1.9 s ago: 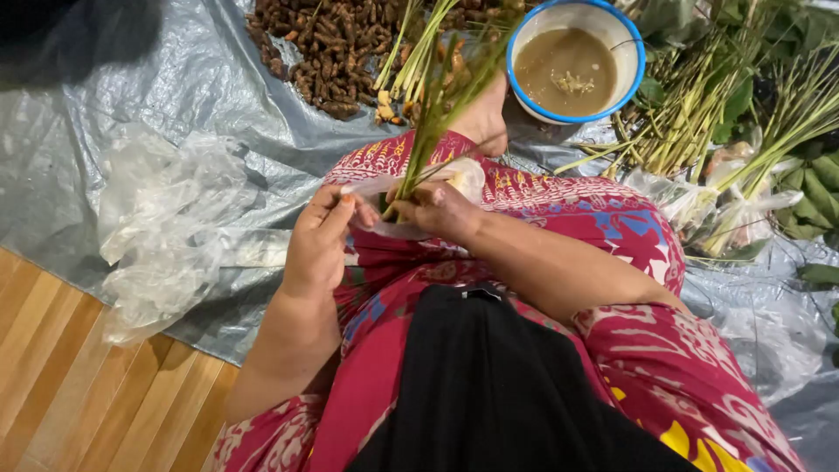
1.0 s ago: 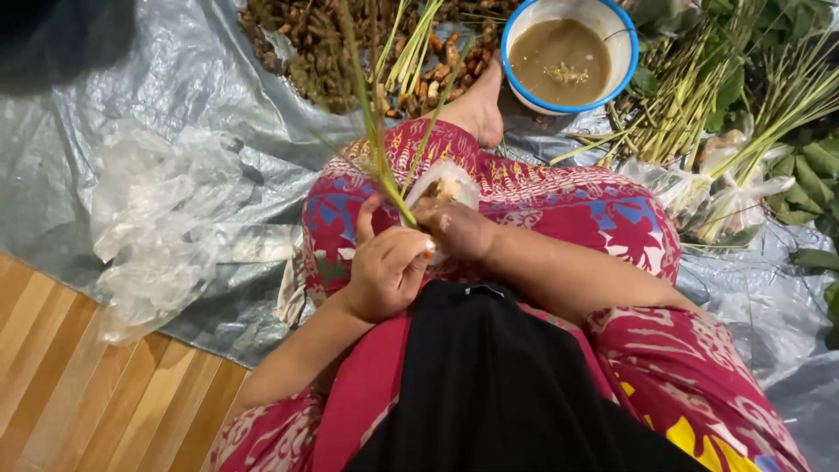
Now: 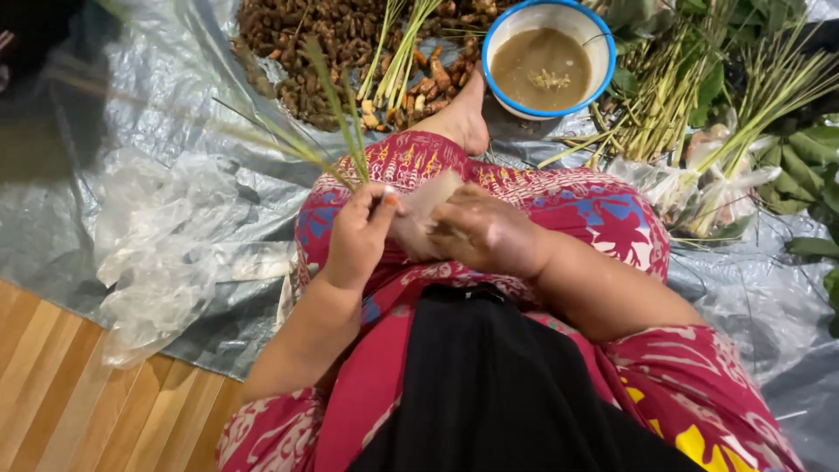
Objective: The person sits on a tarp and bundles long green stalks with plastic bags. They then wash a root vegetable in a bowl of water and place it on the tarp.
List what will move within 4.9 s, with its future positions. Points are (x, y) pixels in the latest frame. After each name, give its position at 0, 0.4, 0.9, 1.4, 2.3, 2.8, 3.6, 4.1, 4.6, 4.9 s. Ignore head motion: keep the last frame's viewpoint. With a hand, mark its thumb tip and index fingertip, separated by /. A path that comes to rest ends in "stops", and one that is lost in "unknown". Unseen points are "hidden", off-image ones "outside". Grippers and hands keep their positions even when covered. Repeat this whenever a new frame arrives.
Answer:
bunch of lemongrass stalks: (338, 155) (430, 129) (525, 157) (497, 162) (480, 154) (485, 158) (468, 156) (453, 145) (437, 140) (426, 141)
clear plastic bag of spices: (422, 216) (459, 231) (462, 249) (451, 252) (430, 251) (425, 251) (416, 252) (417, 246) (402, 250) (406, 253)
left hand: (395, 197)/(396, 199) (464, 227)/(471, 195) (454, 238)/(471, 217) (446, 251)/(466, 225) (429, 240)/(427, 227) (420, 228)/(408, 220) (413, 225)/(401, 217) (411, 226)/(410, 215) (408, 227)/(396, 223) (407, 235)/(398, 234)
right hand: (434, 240)/(427, 217) (474, 245)/(466, 236) (488, 241)/(483, 233) (458, 237)/(455, 211) (438, 235)/(435, 225) (442, 236)/(439, 227) (427, 234)/(425, 226) (428, 238)/(429, 229) (415, 254)/(404, 244) (413, 231)/(402, 219)

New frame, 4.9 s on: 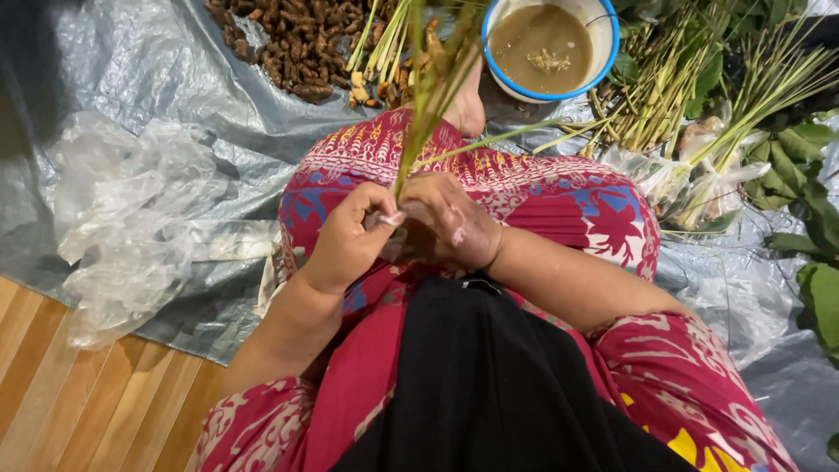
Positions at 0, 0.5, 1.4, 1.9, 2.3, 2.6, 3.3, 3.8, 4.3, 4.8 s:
bunch of lemongrass stalks: (425, 115) (445, 121) (477, 111) (514, 139) (565, 148) (577, 142) (416, 119) (550, 173) (691, 49) outside
clear plastic bag of spices: (400, 236) (417, 233) (419, 219) (420, 223) (448, 206) (459, 202) (469, 166) (541, 142) (607, 69) outside
left hand: (400, 216)/(391, 216) (407, 218)/(408, 220) (389, 224)/(384, 221) (399, 208)/(391, 210) (418, 195)/(408, 190) (429, 194)/(419, 188) (444, 81)/(451, 74) (559, 85)/(570, 82) (511, 46)/(506, 32) (454, 99)/(442, 78)
right hand: (408, 213)/(397, 200) (403, 203)/(412, 206) (446, 165)/(446, 170) (465, 163)/(474, 157) (509, 145)/(513, 152) (522, 144)/(526, 150) (460, 92)/(469, 65) (511, 109)/(533, 69) (630, 67)/(636, 52) outside

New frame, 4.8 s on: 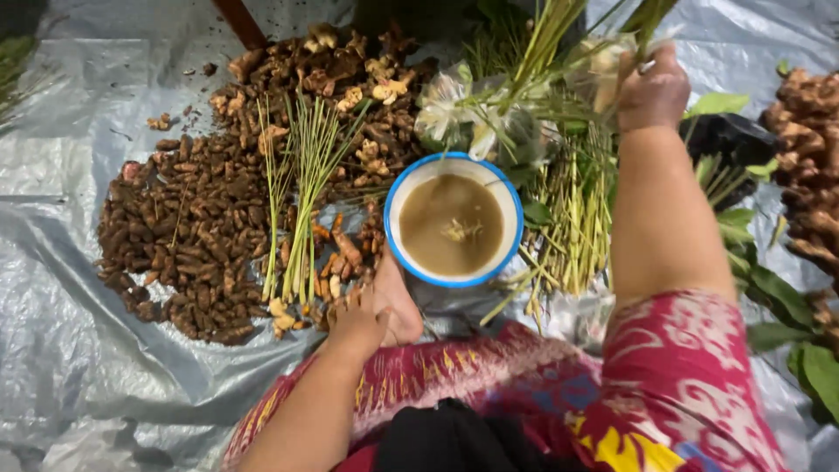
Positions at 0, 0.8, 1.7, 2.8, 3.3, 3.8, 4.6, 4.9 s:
bunch of lemongrass stalks: (649, 20) (579, 119) stops
clear plastic bag of spices: (600, 72) (508, 132) stops
clear plastic bag: hidden hidden hidden outside (415, 340) (394, 377) (413, 355) (407, 366)
left hand: (387, 309)/(369, 284) (383, 298)/(368, 278) (257, 394)/(253, 387) outside (390, 397)/(389, 376) (348, 396)/(337, 394) (378, 379)/(375, 386) (365, 383)/(367, 381)
right hand: (629, 51)/(646, 65) (609, 147)/(618, 126) (533, 304)/(528, 294) (531, 317)/(525, 313) (473, 350)/(468, 311) (453, 362)/(458, 363) (483, 353)/(487, 355) (501, 354)/(506, 323)

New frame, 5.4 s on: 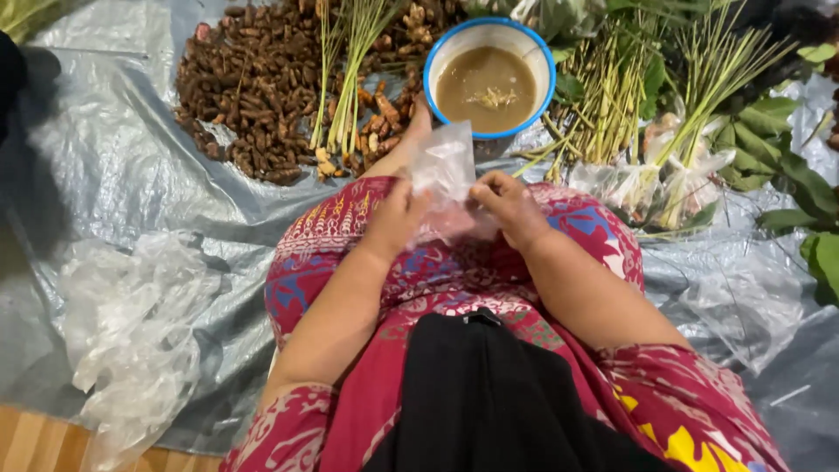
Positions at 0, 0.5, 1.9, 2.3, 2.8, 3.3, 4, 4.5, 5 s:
clear plastic bag: (443, 184) (426, 183) (465, 192) (444, 184) (421, 169) (420, 175) (416, 185) (420, 187) (427, 177)
sprig of green leaves: hidden hidden hidden hidden (686, 6) (686, 6) (680, 4) (687, 18) (721, 56)
left hand: (441, 197)/(428, 192) (383, 200)/(381, 184) (427, 192)/(428, 188) (402, 163)/(418, 167) (383, 152)/(396, 155) (384, 154)/(398, 159) (378, 167)/(392, 170) (382, 171)/(393, 170) (392, 161)/(399, 163)
right hand: (471, 187)/(472, 187) (458, 219)/(465, 192) (446, 216)/(445, 201) (562, 126)/(555, 118) (653, 94)/(658, 88) (664, 45)/(666, 37) (684, 50)/(680, 25) (685, 52)/(683, 44) (689, 119)/(711, 99)

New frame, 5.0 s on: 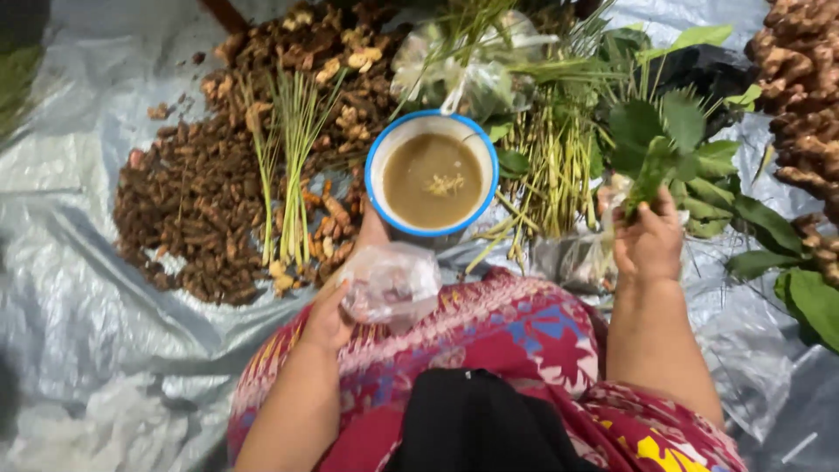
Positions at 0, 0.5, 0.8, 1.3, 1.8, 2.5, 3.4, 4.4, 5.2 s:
clear plastic bag: (389, 285) (397, 304) (370, 321) (414, 301) (415, 309) (391, 309) (269, 243) (263, 247) (275, 238)
sprig of green leaves: (655, 144) (410, 228) (358, 310) (418, 302) (395, 321) (379, 316) (269, 243) (264, 246) (273, 243)
reddish galangal root: hidden hidden hidden hidden hidden hidden (326, 225) (328, 240) (296, 224)
left hand: (350, 277)/(358, 274) (365, 285)/(369, 274) (345, 375)/(347, 324) (379, 318)/(386, 308) (371, 307)/(379, 299) (338, 310)/(354, 304) (223, 260)/(236, 247) (218, 269)/(227, 255) (228, 258)/(239, 247)
right hand: (639, 203)/(656, 183) (482, 319)/(434, 272) (393, 323)/(387, 308) (412, 288)/(414, 274) (401, 325)/(423, 302) (389, 323)/(398, 301) (341, 264)/(340, 258) (338, 272)/(331, 249) (326, 208)/(314, 206)

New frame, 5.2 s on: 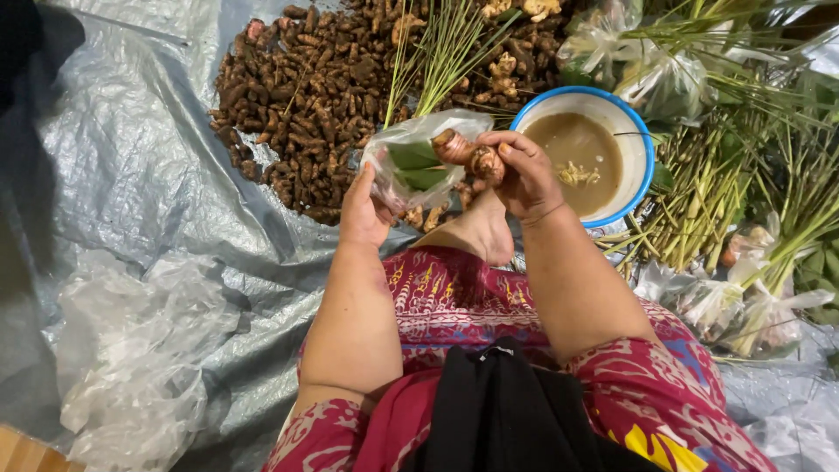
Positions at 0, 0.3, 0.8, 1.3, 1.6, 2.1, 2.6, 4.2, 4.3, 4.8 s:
clear plastic bag: (419, 160) (411, 174) (379, 172) (299, 164) (335, 173) (378, 182) (365, 174) (348, 175) (347, 175) (353, 171)
sprig of green leaves: (417, 164) (415, 179) (387, 179) hidden hidden hidden hidden hidden hidden hidden
reddish galangal root: (468, 153) (465, 141) (367, 186) (298, 183) (325, 187) (366, 192) (349, 187) (335, 188) stops
pale yellow ginger piece: hidden hidden hidden (375, 200) (397, 189) (453, 162) (378, 185) (363, 185) stops
left hand: (371, 163)/(379, 156) (372, 164)/(381, 160) (335, 168)/(347, 163) (261, 177)/(262, 164) (290, 173)/(299, 164) (343, 167)/(348, 162) (317, 168)/(324, 158) (304, 171)/(306, 161) stops
right hand: (505, 148)/(490, 141) (495, 135)/(484, 125) (433, 144)/(420, 137) (374, 219)/(377, 214) (379, 226)/(386, 217) (470, 169)/(459, 145) (446, 169)/(447, 159) (389, 220)/(386, 218) (387, 218)/(390, 214) (435, 150)/(440, 125)

